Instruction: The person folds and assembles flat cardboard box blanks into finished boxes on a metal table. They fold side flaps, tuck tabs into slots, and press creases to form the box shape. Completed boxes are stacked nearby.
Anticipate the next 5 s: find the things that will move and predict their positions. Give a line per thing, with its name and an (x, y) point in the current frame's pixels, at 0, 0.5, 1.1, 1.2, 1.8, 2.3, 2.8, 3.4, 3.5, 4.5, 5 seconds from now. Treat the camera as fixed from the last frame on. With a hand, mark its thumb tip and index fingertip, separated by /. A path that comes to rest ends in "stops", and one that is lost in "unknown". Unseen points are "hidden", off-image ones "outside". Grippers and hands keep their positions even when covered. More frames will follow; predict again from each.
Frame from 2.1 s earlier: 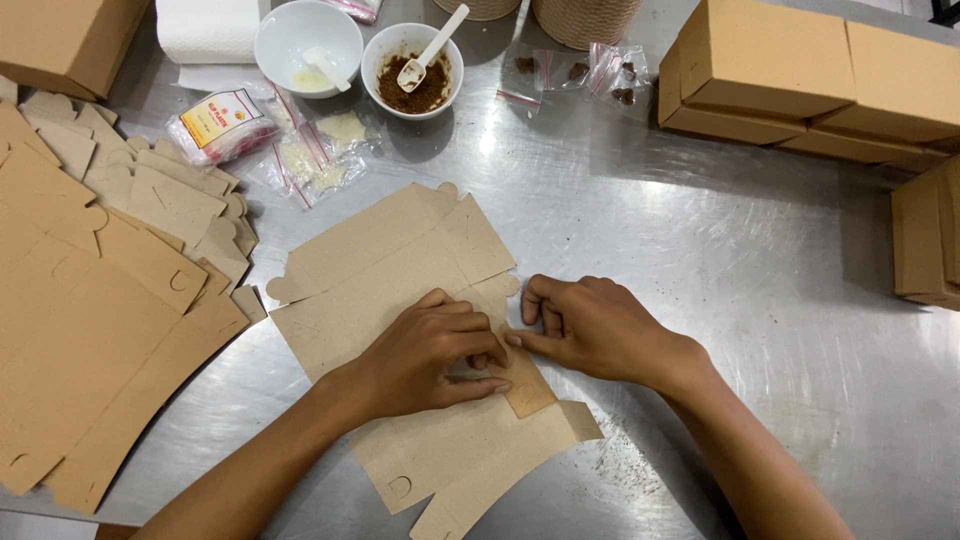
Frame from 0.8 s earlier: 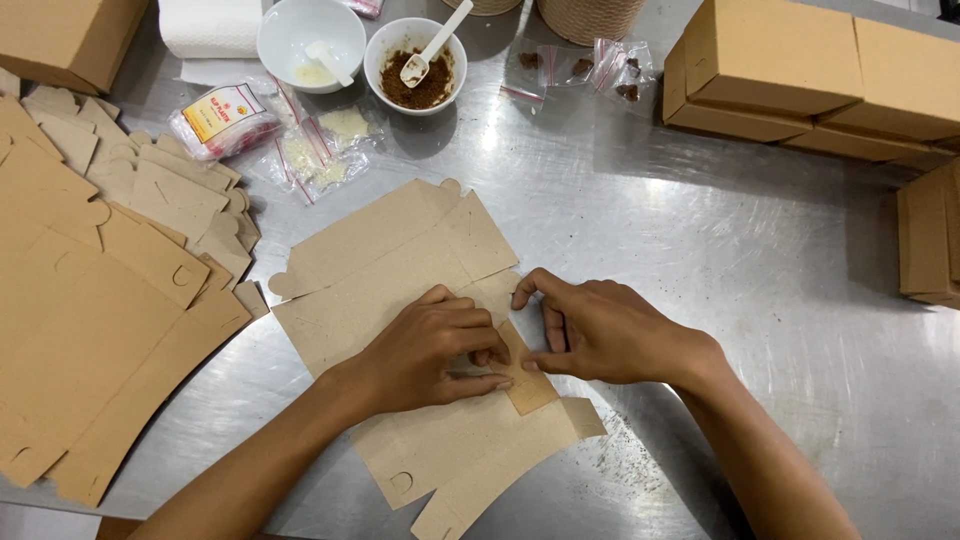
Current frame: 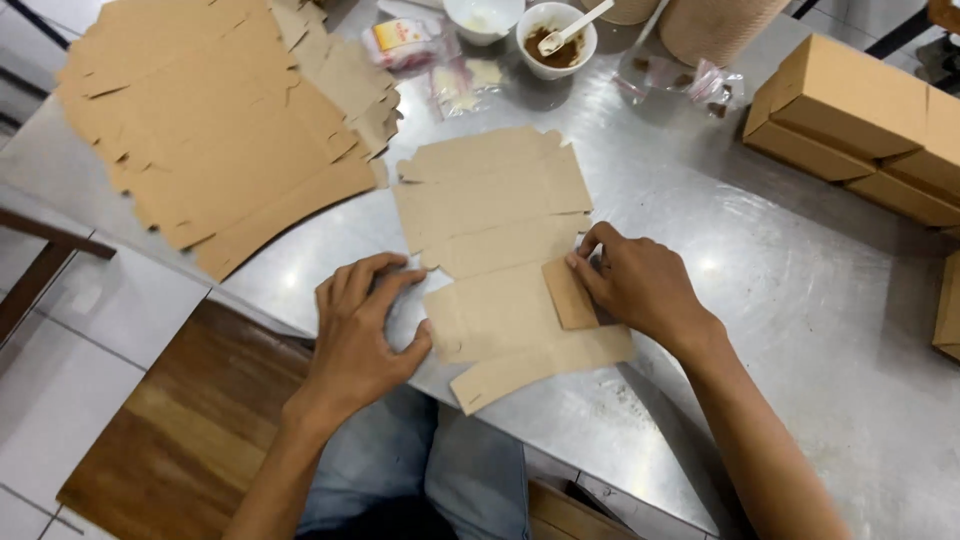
flat brown cardboard box blank: (506, 260) (499, 263) (500, 259) (499, 258) (509, 253) (510, 242) stops
left hand: (425, 328)/(423, 280) (442, 369)/(420, 293) (459, 368)/(433, 295) (461, 368)/(433, 297) (478, 310)/(500, 291) (478, 301)/(500, 262) (491, 308)/(511, 259) (514, 350)/(513, 257) (515, 350)/(513, 257) (481, 307)/(521, 255) (470, 290)/(506, 261)
right hand: (575, 262)/(589, 260) (564, 313)/(556, 286) (493, 320)/(500, 321) (498, 315)/(501, 314) (500, 322)/(506, 286) (510, 322)/(511, 241) (517, 316)/(519, 240) (518, 322)/(521, 240) (519, 323)/(522, 240) (517, 316)/(517, 241) (515, 315)/(516, 243)

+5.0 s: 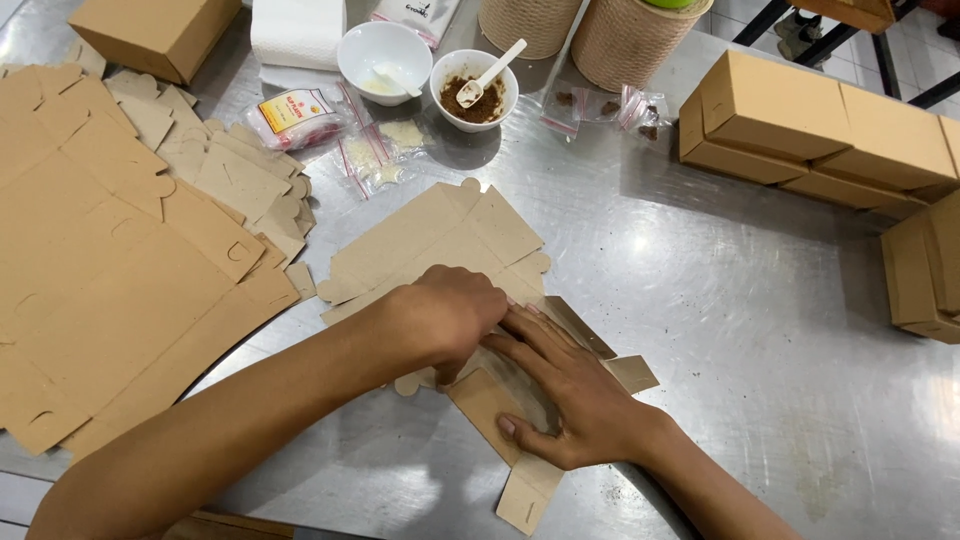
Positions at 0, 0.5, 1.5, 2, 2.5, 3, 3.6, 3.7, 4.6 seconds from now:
left hand: (436, 390)/(468, 341) (478, 426)/(486, 334) (491, 441)/(486, 328) (448, 396)/(464, 341) (490, 436)/(486, 334) (507, 456)/(478, 333) (464, 406)/(477, 327) (456, 402)/(476, 328) (485, 422)/(483, 334)

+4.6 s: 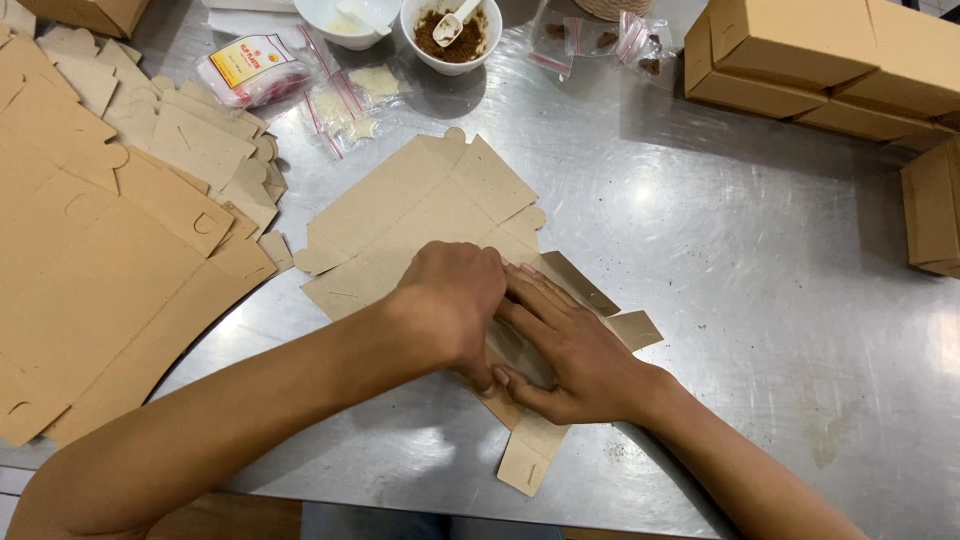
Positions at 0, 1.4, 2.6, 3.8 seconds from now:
flat brown cardboard box blank: (462, 280) (463, 283) (639, 301) (533, 334)
left hand: (483, 385)/(476, 295) (474, 379)/(471, 286) (639, 295)/(607, 262) (597, 330)/(613, 259)
right hand: (502, 377)/(476, 310) (499, 374)/(475, 312) (778, 282)/(745, 255) (649, 255)/(628, 262)

